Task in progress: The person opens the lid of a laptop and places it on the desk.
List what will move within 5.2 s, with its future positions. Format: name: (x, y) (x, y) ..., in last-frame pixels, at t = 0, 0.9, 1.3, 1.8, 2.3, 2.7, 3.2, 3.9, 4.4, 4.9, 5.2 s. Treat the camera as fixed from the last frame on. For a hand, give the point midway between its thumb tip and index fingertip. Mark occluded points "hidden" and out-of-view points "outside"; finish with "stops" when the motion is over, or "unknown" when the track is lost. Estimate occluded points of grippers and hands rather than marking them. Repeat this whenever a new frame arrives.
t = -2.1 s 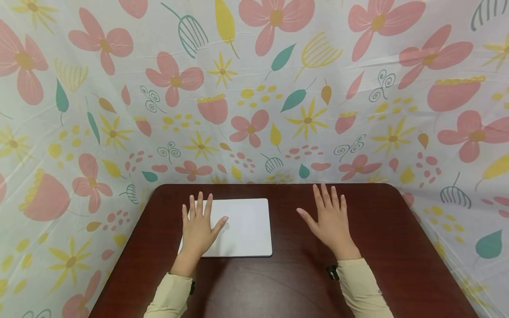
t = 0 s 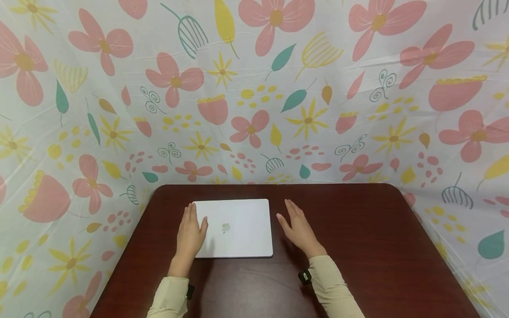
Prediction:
silver laptop: (227, 228) (227, 228) (227, 228) (227, 228) (227, 228) (230, 228) (234, 228) (243, 230) (251, 230) (259, 232) (264, 233)
left hand: (208, 211) (200, 218) (198, 225) (196, 230) (196, 231) (200, 232) (206, 234) (215, 235) (224, 236) (232, 237) (237, 237)
right hand: (290, 208) (280, 219) (277, 223) (274, 227) (273, 227) (277, 226) (284, 227) (294, 228) (302, 229) (311, 230) (317, 231)

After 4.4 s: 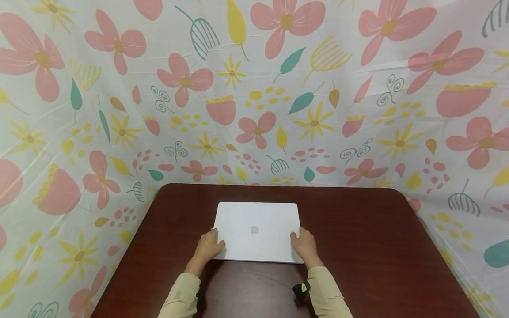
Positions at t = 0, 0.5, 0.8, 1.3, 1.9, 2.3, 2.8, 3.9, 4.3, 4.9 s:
silver laptop: (255, 231) (263, 232) (268, 233) (273, 234) stops
left hand: (228, 235) (236, 237) (241, 237) (243, 238) (241, 237) (241, 238) (242, 244) stops
right hand: (306, 231) (315, 232) (321, 234) (325, 235) (322, 236) (317, 250) (324, 257) (328, 255) stops

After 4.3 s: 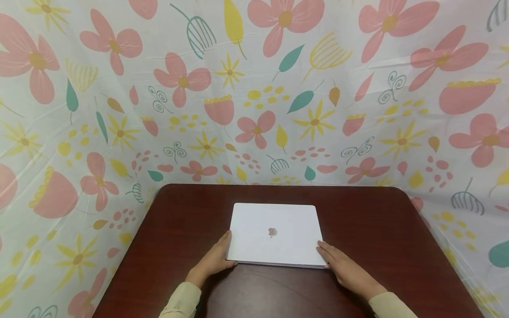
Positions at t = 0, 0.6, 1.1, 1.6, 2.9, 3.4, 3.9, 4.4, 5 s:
silver laptop: (274, 234) (273, 234) (273, 233) (274, 232) (275, 227) (275, 221) (275, 217) stops
right hand: (329, 255) (331, 254) (331, 248) (332, 241) (332, 200) (333, 187) (331, 175) (325, 178) (324, 190)

